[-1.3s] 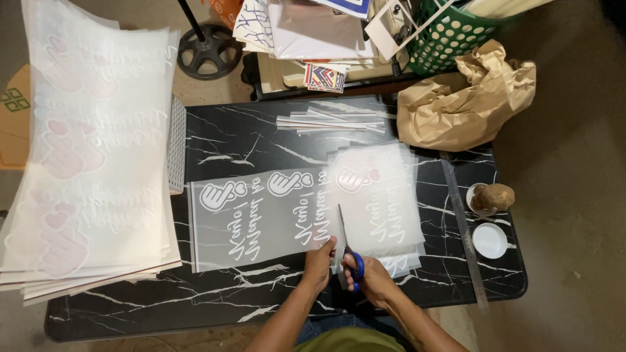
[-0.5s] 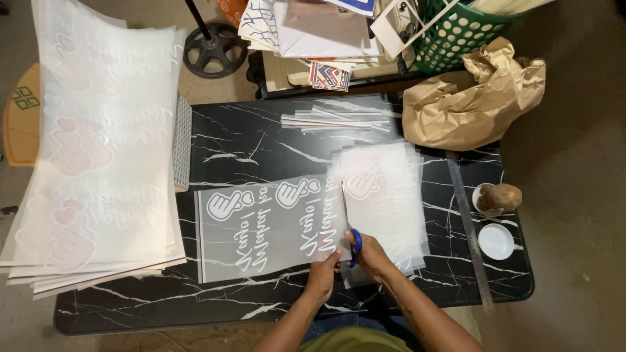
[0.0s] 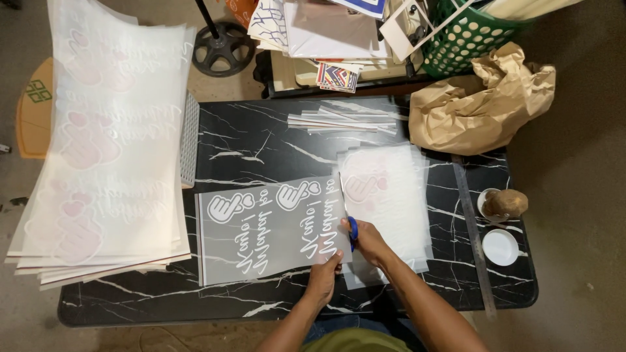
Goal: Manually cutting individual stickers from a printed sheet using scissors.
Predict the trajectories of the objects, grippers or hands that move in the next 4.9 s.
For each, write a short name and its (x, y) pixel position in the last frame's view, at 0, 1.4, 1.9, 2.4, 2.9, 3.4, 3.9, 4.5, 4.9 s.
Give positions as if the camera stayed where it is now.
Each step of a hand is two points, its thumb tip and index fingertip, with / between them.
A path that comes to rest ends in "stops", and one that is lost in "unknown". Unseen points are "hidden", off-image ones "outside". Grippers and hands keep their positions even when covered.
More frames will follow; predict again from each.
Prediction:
blue-handled scissors: (348, 217) (361, 264) (354, 262) (351, 253) (350, 245) (350, 237) (348, 228) (355, 209) (409, 182)
translucent printed sticker sheet: (272, 230) (331, 189) (327, 191) (331, 204) (323, 213) (302, 221) (301, 224) (312, 220) (347, 196)
left hand: (340, 251)/(337, 240) (336, 218)/(334, 211) (331, 226)/(329, 218) (335, 240)/(336, 246) (335, 249)/(338, 258) (333, 253)/(335, 260) (337, 255)/(337, 251) (329, 253)/(333, 247) (322, 232)/(321, 221)
right hand: (343, 219)/(337, 227) (364, 269)/(358, 282) (349, 267)/(351, 280) (346, 257)/(348, 270) (345, 248)/(344, 259) (346, 244)/(347, 252) (344, 233)/(344, 243) (347, 223)/(351, 219) (394, 199)/(413, 202)

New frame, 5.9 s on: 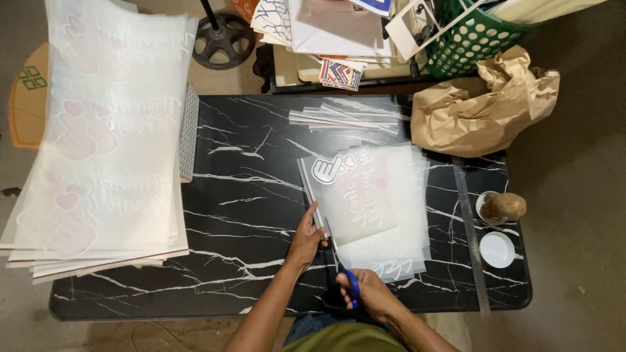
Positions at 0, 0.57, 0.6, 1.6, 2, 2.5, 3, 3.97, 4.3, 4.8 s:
blue-handled scissors: (344, 272) (342, 254) (343, 252) (339, 252) (339, 238) (367, 246) (379, 243) (368, 233) (373, 233) (398, 231)
translucent printed sticker sheet: (348, 196) (358, 207) (360, 208) (359, 219) (367, 223) stops
narrow sheet offcut strip: hidden hidden hidden hidden (329, 235) (321, 151) (332, 123) hidden hidden hidden
left hand: (327, 228)/(317, 203) (336, 246)/(326, 217) (336, 248)/(327, 219) (329, 234)/(323, 208) (332, 238)/(328, 215) (316, 152)/(312, 135) (321, 137)/(313, 124) (314, 220)/(311, 216) (343, 226)/(337, 235) (358, 238)/(354, 250)
right hand: (339, 275)/(341, 286) (340, 258)/(337, 269) (341, 255)/(334, 266) (334, 255)/(338, 266) (332, 238)/(329, 248) (362, 251)/(357, 259) (372, 253)/(367, 260) (357, 248)/(365, 249) (354, 253)/(366, 242) (394, 242)/(401, 236)

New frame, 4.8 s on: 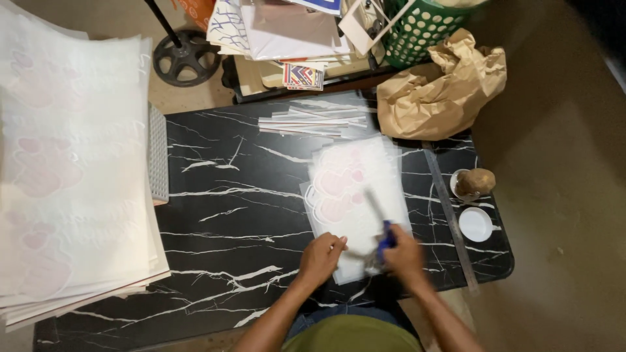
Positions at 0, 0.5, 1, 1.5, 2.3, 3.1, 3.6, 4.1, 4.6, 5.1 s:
blue-handled scissors: (382, 227) (481, 218) (383, 224) (363, 230) (377, 208) (416, 211) (425, 224) (422, 217) (414, 212) (432, 192)
translucent printed sticker sheet: (78, 164) (78, 164) (80, 172) (82, 170) (268, 197) (283, 216) (290, 216) (287, 211) (283, 202) (293, 206)
left hand: (343, 239)/(341, 252) (184, 184)/(172, 177) (162, 168)/(143, 172) (150, 168)/(136, 176) (295, 247)/(305, 239) (271, 273)/(278, 265) (275, 263)/(281, 255) (264, 264)/(272, 254) (273, 245)/(265, 243) (312, 227)/(319, 226)
right hand: (379, 238)/(386, 231) (474, 243)/(485, 237) (377, 242)/(386, 237) (357, 250)/(365, 245) (374, 206)/(364, 216) (406, 208)/(400, 214) (407, 227)/(407, 237) (411, 214)/(405, 220) (398, 222)/(403, 218) (411, 212)/(428, 211)

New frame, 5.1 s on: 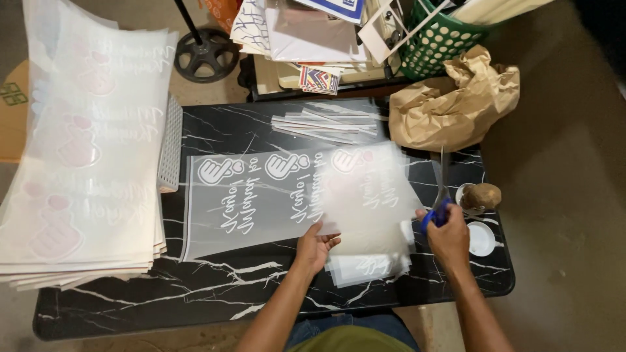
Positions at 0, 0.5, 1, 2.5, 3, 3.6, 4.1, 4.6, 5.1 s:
blue-handled scissors: (441, 196) (358, 274) (350, 271) (339, 236) (332, 222) (328, 213) (328, 214) (326, 209) (320, 194)
translucent printed sticker sheet: (303, 198) (294, 191) (299, 191) (287, 218) (259, 229) (254, 225) (254, 226) (253, 225) (249, 229)
left hand: (318, 222)/(325, 221) (326, 222)/(322, 216) (329, 223)/(325, 218) (328, 246)/(324, 237) (327, 248)/(317, 233) (323, 246)/(313, 231) (321, 244)/(311, 230) (322, 248)/(312, 234) (316, 247)/(308, 235)
right hand: (419, 214)/(436, 214) (360, 281)/(356, 296) (348, 277)/(345, 289) (335, 238)/(338, 250) (329, 222)/(333, 236) (325, 212)/(325, 227) (326, 213)/(324, 227) (321, 208)/(326, 222) (314, 200)/(320, 208)

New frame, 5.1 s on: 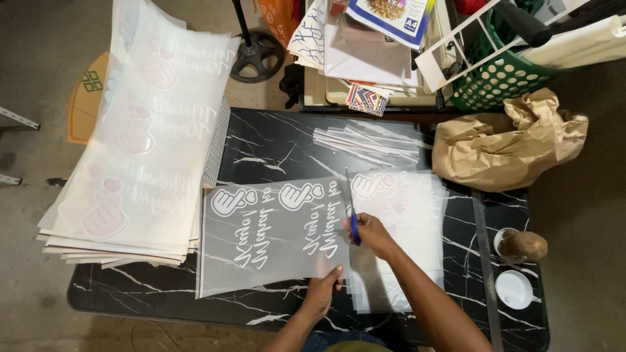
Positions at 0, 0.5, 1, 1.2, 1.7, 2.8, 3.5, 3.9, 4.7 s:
blue-handled scissors: (352, 212) (415, 198) (390, 314) (364, 292) (361, 293) (361, 257) (358, 228) (370, 218) (392, 316)
translucent printed sticker sheet: (276, 237) (333, 222) (350, 211) (348, 212) (343, 215) (317, 236) (314, 238) (326, 231) (382, 215)
left hand: (341, 266)/(333, 251) (315, 253)/(318, 248) (344, 244)/(341, 239) (343, 246)/(338, 235) (340, 252)/(336, 242) (349, 276)/(340, 257) (348, 279)/(337, 259) (332, 273)/(328, 260) (351, 248)/(350, 228)
right hand: (345, 218)/(349, 226) (404, 213)/(421, 206) (394, 323)/(391, 339) (363, 299)/(355, 311) (357, 298)/(358, 310) (358, 255)/(348, 265) (352, 226)/(352, 238) (362, 231)/(364, 226) (399, 325)/(392, 338)

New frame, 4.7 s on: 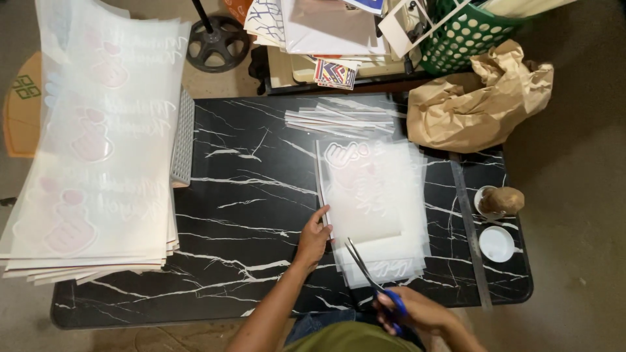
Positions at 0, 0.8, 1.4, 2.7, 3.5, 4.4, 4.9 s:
blue-handled scissors: (376, 287) (348, 264) (339, 249) (339, 252) (335, 240) (366, 202) (389, 104)
translucent printed sticker sheet: (360, 192) (356, 199) (352, 204) (357, 220) (362, 227) (373, 229) (373, 229)
narrow sheet offcut strip: hidden hidden hidden hidden (326, 241) (312, 189) (337, 123)
left hand: (332, 227)/(330, 208) (335, 240)/(324, 215) (335, 250)/(323, 224) (325, 233)/(318, 208) (328, 245)/(323, 219) (316, 205)/(300, 176) (325, 211)/(328, 199)
right hand: (383, 296)/(378, 309) (345, 267)/(343, 281) (336, 250)/(335, 267) (337, 253)/(333, 267) (329, 239)/(328, 255) (351, 216)/(355, 216) (381, 119)/(385, 117)

